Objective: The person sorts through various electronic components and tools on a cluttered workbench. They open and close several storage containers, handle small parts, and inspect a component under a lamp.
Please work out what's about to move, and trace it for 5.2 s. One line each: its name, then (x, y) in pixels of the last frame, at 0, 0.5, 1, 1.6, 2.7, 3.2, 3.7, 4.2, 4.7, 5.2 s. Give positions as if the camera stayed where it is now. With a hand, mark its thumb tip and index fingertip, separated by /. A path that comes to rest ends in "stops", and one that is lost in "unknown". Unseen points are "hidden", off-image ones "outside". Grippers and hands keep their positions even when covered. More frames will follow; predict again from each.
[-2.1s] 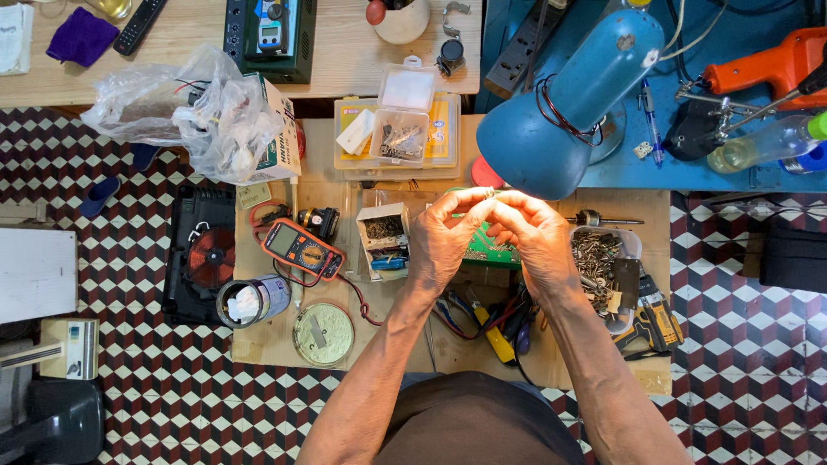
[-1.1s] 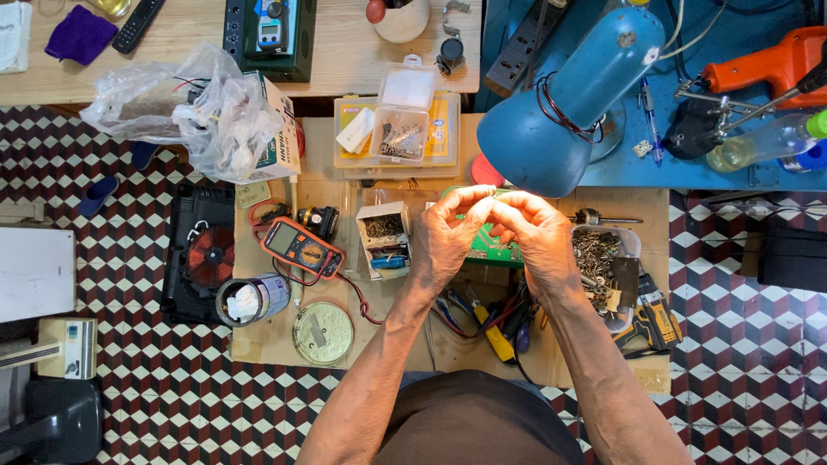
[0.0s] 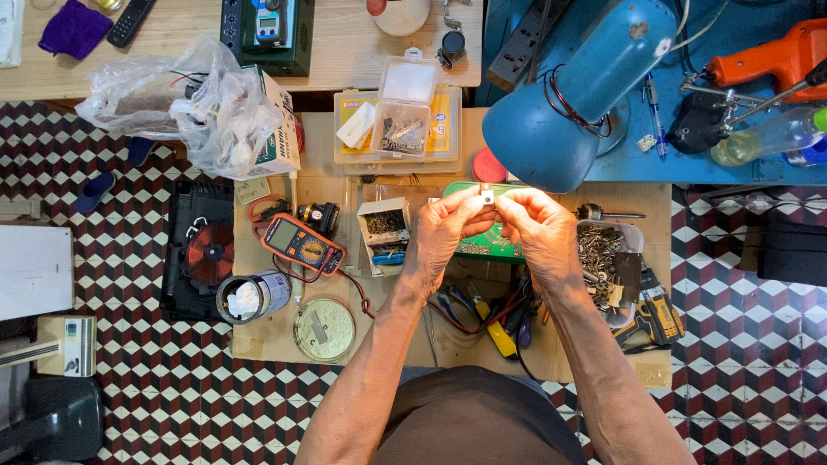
three-legged transistor with metal tab: (487, 199) (479, 201) (474, 211) (482, 203) (482, 202) (497, 203) stops
three-legged transistor with metal tab: hidden (508, 223) (515, 218) hidden (522, 203) (516, 194) (511, 195) stops
left hand: (478, 199)/(491, 186) (470, 203)/(481, 189) (468, 215)/(477, 205) (481, 207)/(484, 193) (483, 202)/(492, 184) (501, 212)/(499, 188) (501, 207)/(499, 186) (500, 211)/(497, 186) stops
right hand: (501, 202)/(497, 203) (524, 201)/(518, 200) (513, 226)/(524, 212) (518, 217)/(522, 214) (532, 194)/(521, 195) (524, 198)/(517, 187) (522, 203)/(517, 190) (519, 203)/(514, 189) stops

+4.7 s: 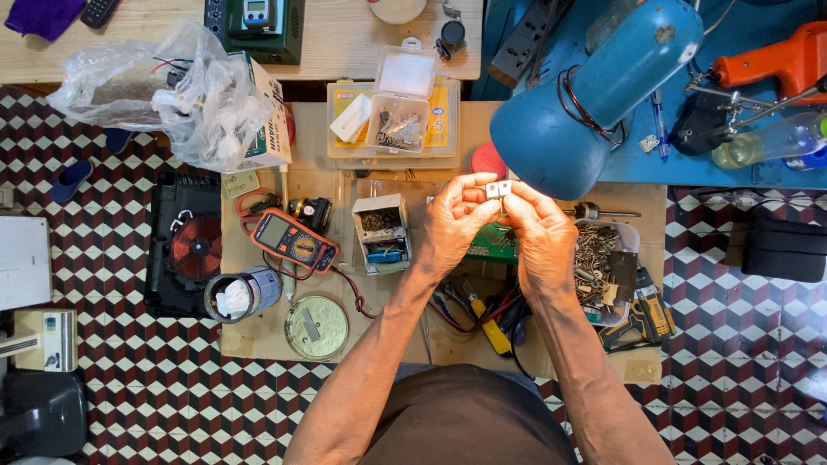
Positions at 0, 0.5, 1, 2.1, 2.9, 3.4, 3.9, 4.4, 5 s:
three-legged transistor with metal tab: (491, 191) (490, 193) (490, 193) (489, 197) (418, 254) (429, 241) (445, 237) (470, 234) (480, 232)
three-legged transistor with metal tab: (504, 190) (503, 191) (503, 191) (502, 195) (430, 257) (441, 239) (459, 237) (484, 234) (488, 232)
left hand: (496, 206)/(492, 179) (495, 207)/(489, 178) (494, 207)/(488, 177) (494, 211)/(489, 181) (423, 258)/(421, 245) (436, 248)/(435, 230) (454, 243)/(454, 227) (477, 240)/(478, 220) (482, 237)/(480, 220)
right hand: (513, 199)/(510, 183) (511, 201)/(508, 186) (511, 201)/(508, 186) (509, 205)/(505, 190) (511, 251)/(518, 242) (488, 233)/(506, 225) (507, 236)/(511, 227) (503, 237)/(503, 221) (495, 232)/(496, 220)

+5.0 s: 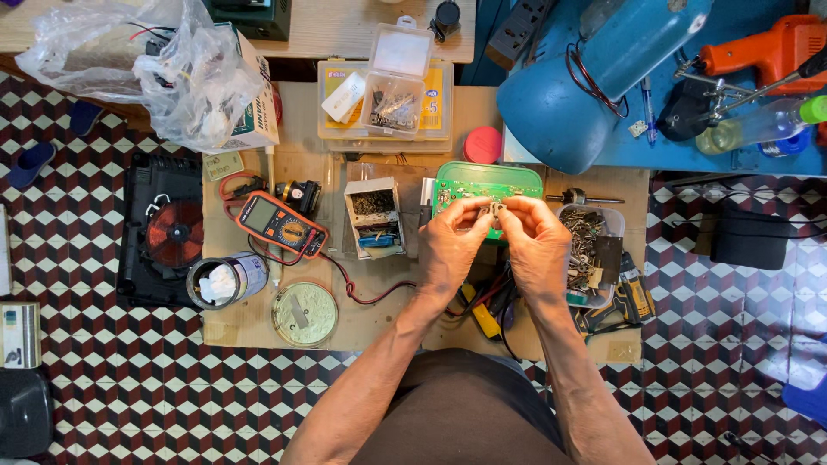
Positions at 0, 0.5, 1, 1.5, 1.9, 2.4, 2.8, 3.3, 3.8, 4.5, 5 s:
three-legged transistor with metal tab: (486, 211) hidden hidden hidden hidden hidden hidden hidden hidden (479, 190) (481, 192)
three-legged transistor with metal tab: (494, 211) hidden hidden hidden hidden hidden hidden hidden hidden (485, 189) (488, 191)
three-legged transistor with metal tab: (500, 211) (499, 202) (497, 203) (496, 204) (488, 193) (487, 189) (488, 188) stops
left hand: (489, 216)/(486, 199) (494, 213)/(492, 193) (501, 210)/(497, 198) (479, 202)/(487, 192) (476, 192)/(487, 178) (471, 186)/(485, 177) (474, 188)/(484, 180) (469, 185)/(479, 179) (480, 185)/(489, 180) (473, 177)/(483, 188) (474, 174)/(483, 190)
right hand: (502, 210)/(502, 199) (508, 206)/(507, 195) (514, 202)/(503, 191) (512, 196)/(505, 187) (503, 189)/(498, 179) (500, 186)/(491, 177) (500, 185)/(493, 174) (505, 182)/(500, 170) stops

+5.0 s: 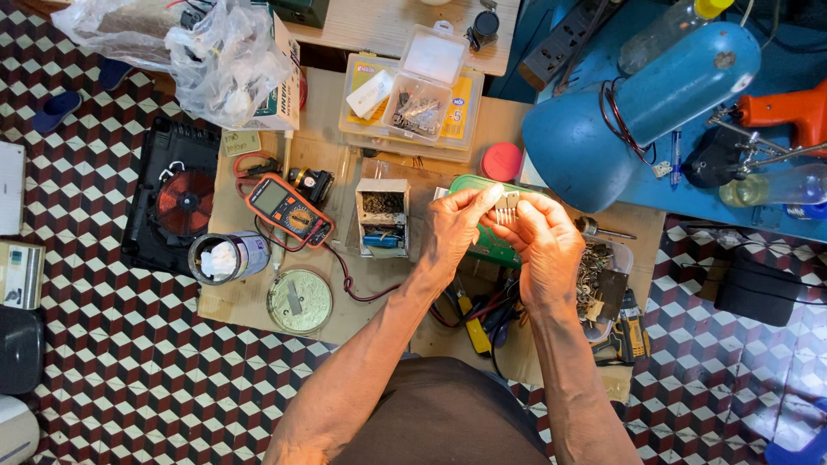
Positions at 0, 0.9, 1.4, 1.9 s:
three-legged transistor with metal tab: (499, 208) (513, 185) stops
three-legged transistor with metal tab: (505, 208) (520, 186) stops
three-legged transistor with metal tab: (513, 204) (527, 184) stops
left hand: (495, 189)/(501, 205) (511, 167)/(512, 183) stops
right hand: (527, 204)/(519, 194) (541, 185)/(528, 171) stops

